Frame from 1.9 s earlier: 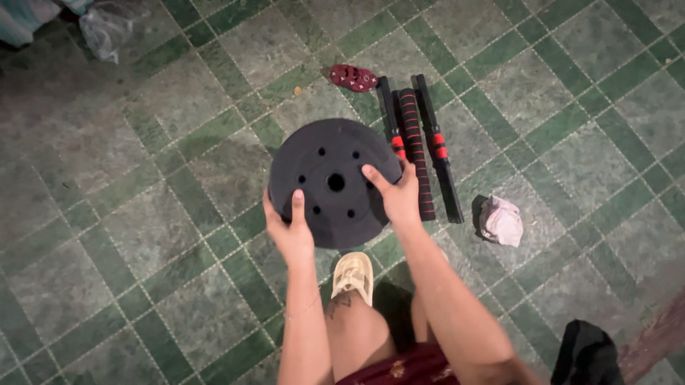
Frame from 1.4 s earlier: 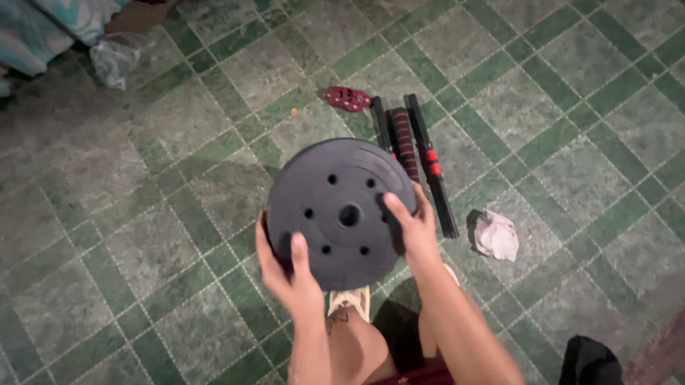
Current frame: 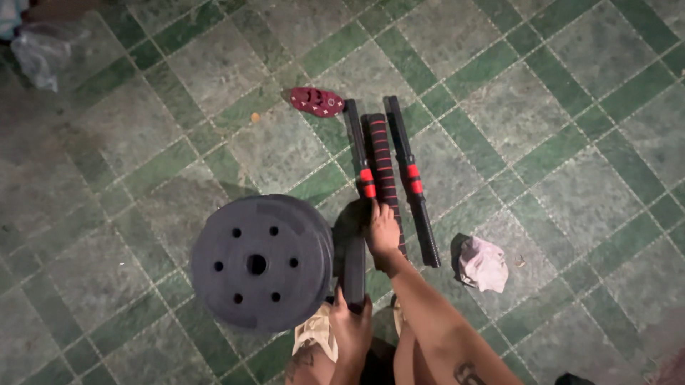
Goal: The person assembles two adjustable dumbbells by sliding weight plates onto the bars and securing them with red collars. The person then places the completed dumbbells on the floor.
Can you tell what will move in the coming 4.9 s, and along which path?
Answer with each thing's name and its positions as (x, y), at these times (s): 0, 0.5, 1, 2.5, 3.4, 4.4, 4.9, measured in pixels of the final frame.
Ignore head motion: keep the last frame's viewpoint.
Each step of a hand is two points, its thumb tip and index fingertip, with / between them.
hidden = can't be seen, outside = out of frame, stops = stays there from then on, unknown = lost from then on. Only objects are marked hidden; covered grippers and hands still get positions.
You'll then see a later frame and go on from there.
large black weight plate: (354, 269) (359, 276) (359, 264) (343, 196) (349, 198) (356, 197) (366, 196)
black dumbbell bar with red grip: (367, 182) (368, 174) (418, 163) (382, 140) (439, 265) (377, 229) (385, 226)
black dumbbell bar with red grip: (414, 179) (414, 179) (447, 162) (454, 191) stops
black foam connector bar with red stripes: (384, 184) (384, 184) (434, 164) (439, 195) stops
left hand: (367, 299)/(343, 283) (369, 300)/(347, 280) (368, 290)/(347, 272) (352, 199)/(324, 196) (361, 195)/(341, 184) (365, 204)/(340, 198) (367, 221)/(350, 204)
right hand: (371, 224)/(377, 199) (373, 206)/(381, 194) (430, 195)/(453, 177) (398, 170)/(409, 163) (452, 283)/(467, 272) (391, 244)/(404, 237) (416, 246)/(410, 228)

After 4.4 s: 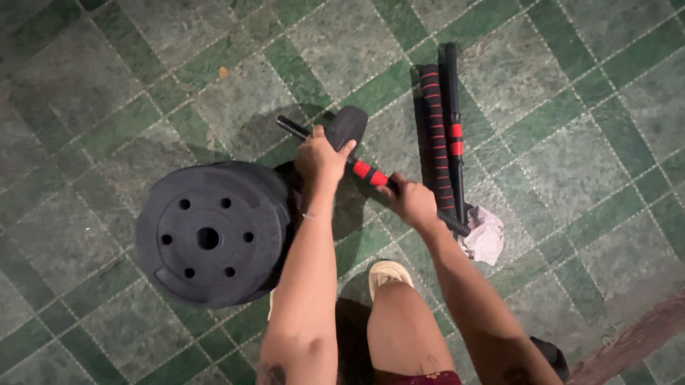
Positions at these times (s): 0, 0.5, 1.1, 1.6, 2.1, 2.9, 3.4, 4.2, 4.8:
large black weight plate: (342, 137) (355, 137) (356, 140) (350, 133) (352, 133) (361, 146) (361, 146) (352, 141) (352, 137)
black dumbbell bar with red grip: (370, 174) (380, 170) (380, 167) (377, 160) (378, 160) (390, 172) (387, 174) (380, 166) (378, 163)
small black weight plate: (207, 237) (207, 237) (207, 237) (201, 223) (221, 224) (378, 243) (371, 231) (345, 216) (345, 216)
left hand: (353, 146)/(324, 138) (354, 165)/(335, 145) (355, 174)/(331, 148) (354, 173)/(328, 149) (356, 177)/(331, 155) (362, 181)/(339, 161) (359, 182)/(335, 161) stops
right hand: (379, 192)/(392, 186) (403, 195)/(399, 175) (377, 179)/(382, 153) (231, 290)/(167, 245) (232, 307)/(205, 230) (421, 233)/(397, 230) (392, 221)/(404, 225) (250, 310)/(206, 258) (245, 273)/(205, 249)

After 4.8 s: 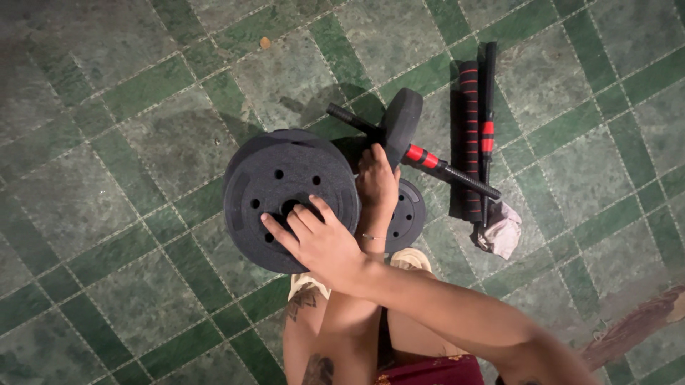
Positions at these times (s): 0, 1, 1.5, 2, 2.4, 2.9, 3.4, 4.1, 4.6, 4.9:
large black weight plate: (400, 128) (377, 111) (365, 114) (366, 114) (367, 109) (365, 107) (375, 109) (375, 110) (386, 106) (383, 110)
black dumbbell bar with red grip: (422, 157) (407, 135) (408, 123) (405, 132) (405, 131) (407, 128) (414, 127) (422, 122) stops
large black weight plate: (291, 207) (477, 166) (532, 190) (517, 168) (500, 170) (501, 169) (488, 153) (470, 122) (450, 124) (453, 126)
left hand: (397, 170)/(377, 148) (371, 143)/(344, 121) (356, 141)/(325, 127) (352, 144)/(326, 121) (358, 139)/(330, 121) (358, 134)/(333, 121) (371, 143)/(350, 128) (374, 145)/(347, 131) (386, 149)/(367, 135) (389, 148)/(361, 130)
right hand: (297, 245)/(266, 215) (497, 231)/(523, 175) (553, 202)/(547, 184) (537, 177)/(530, 167) (509, 175)/(511, 170) (508, 174)/(513, 174) (482, 159)/(501, 161) (458, 142)/(480, 141) (443, 137)/(471, 131) (441, 140)/(472, 127)

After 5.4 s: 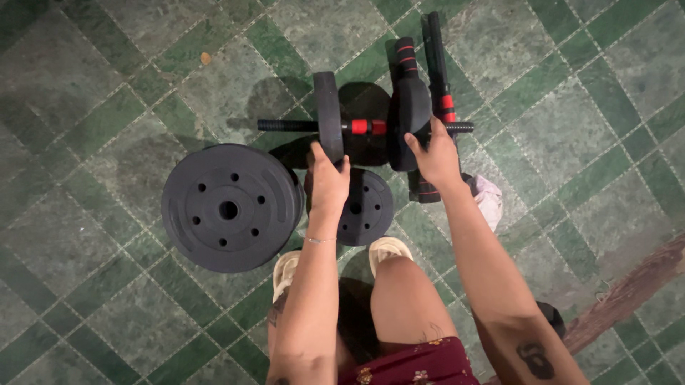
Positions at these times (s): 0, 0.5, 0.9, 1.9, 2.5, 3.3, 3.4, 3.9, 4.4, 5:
black weight plate: (228, 210) (228, 210) (228, 210) (228, 210) (238, 189) (271, 198) (279, 197) (283, 210) (262, 228) (202, 292)
stack of black weight plates: (237, 210) (237, 210) (237, 210) (237, 210) (237, 210) (262, 208) (265, 205) (264, 216) (244, 227) (192, 285)
left hand: (345, 158)/(318, 143) (346, 155)/(306, 132) (348, 155)/(304, 130) (314, 256)/(316, 246) (226, 207)/(196, 199) (220, 215)/(232, 197) (227, 217)/(234, 199) (221, 234)/(231, 212) (227, 242)/(240, 222) (250, 280)/(263, 263)
right hand: (406, 136)/(430, 112) (406, 146)/(432, 120) (408, 151)/(442, 122) (376, 190)/(372, 177) (283, 193)/(308, 163) (315, 158)/(293, 159) (311, 156)/(291, 157) (316, 173)/(300, 169) (295, 201)/(281, 185) (198, 205)/(194, 207)

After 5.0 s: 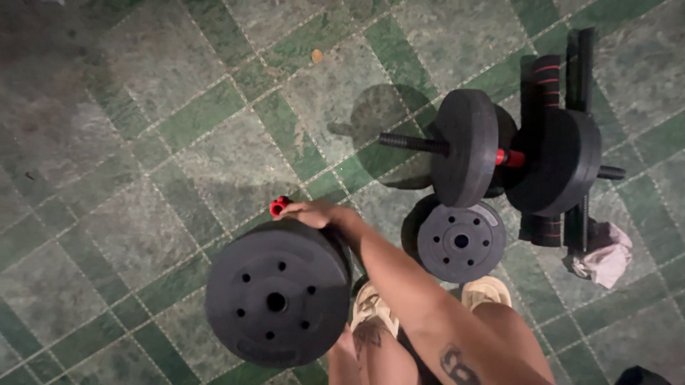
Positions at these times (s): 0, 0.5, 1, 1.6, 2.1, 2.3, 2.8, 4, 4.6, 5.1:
large black weight plate: (464, 148) (464, 148) (464, 148) (464, 148) (464, 148) (464, 148) (464, 148) (465, 95) (426, 116) (426, 119)
black dumbbell bar with red grip: (507, 157) (507, 157) (507, 157) (507, 157) (507, 157) (507, 157) (507, 157) (485, 134) (469, 127) (472, 121)
large black weight plate: (554, 163) (554, 163) (554, 163) (554, 163) (554, 163) (554, 163) (554, 163) (521, 161) (522, 129) (527, 119)
black weight plate: (276, 302) (264, 277) (253, 248) (274, 260) (383, 276) (392, 268) (370, 204) (356, 184) stops
stack of black weight plates: (283, 293) (264, 268) stops
left hand: (319, 297)/(331, 281) (263, 329)/(269, 306) (218, 280)/(210, 275) (246, 296)/(230, 293) (364, 307)/(345, 285) (370, 290)/(362, 274) (363, 220)/(357, 216) (438, 136)/(434, 95) (437, 157)/(413, 123) (411, 193)/(380, 175)
right hand: (286, 217)/(280, 219) (325, 219)/(321, 210) (314, 246)/(318, 226) (324, 246)/(329, 240) (428, 259)/(426, 253) (445, 245)/(441, 243) (461, 243)/(473, 229) (500, 176)/(544, 157) (520, 132)/(528, 119) (504, 204)/(518, 193)

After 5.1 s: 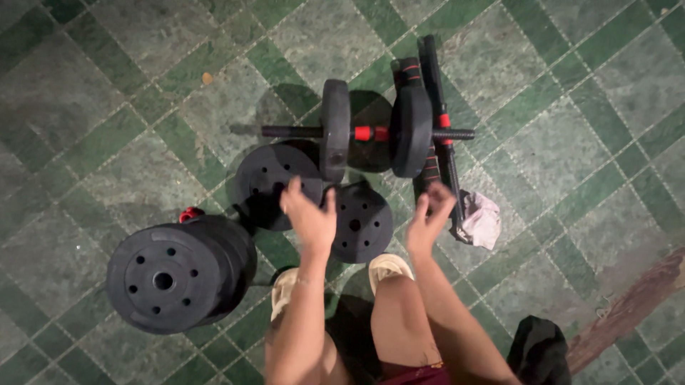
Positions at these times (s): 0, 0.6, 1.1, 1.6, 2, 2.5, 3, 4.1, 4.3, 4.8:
large black weight plate: (334, 129) (334, 129) (336, 126) (336, 127) (337, 126) (334, 120) (332, 122) (343, 105) stops
black dumbbell bar with red grip: (370, 133) (370, 133) (367, 124) (371, 124) (368, 123) (369, 123) (369, 125) (372, 113) stops
small black weight plate: (355, 225) (355, 225) (345, 242) (361, 244) (251, 204) (217, 117) (237, 115) (304, 104) (300, 102) (318, 103)
large black weight plate: (411, 130) (411, 130) (412, 112) (418, 111) (420, 111) (425, 118) (426, 120) (420, 114) stops
left hand: (331, 196)/(298, 183) (348, 235)/(322, 230) (348, 240)/(306, 234) (354, 242)/(323, 226) (248, 204)/(222, 198) (220, 121)/(188, 117) (254, 124)/(225, 110) (302, 142)/(298, 133) (304, 144)/(297, 134) (216, 244)/(193, 227)
right hand: (421, 195)/(432, 184) (360, 191)/(379, 162) (384, 129)/(377, 110) (382, 120)/(377, 113) (384, 122)/(378, 110) (386, 134)/(380, 114) (387, 137)/(382, 115) (380, 137)/(379, 103) (381, 135)/(378, 102) (385, 132)/(379, 100)

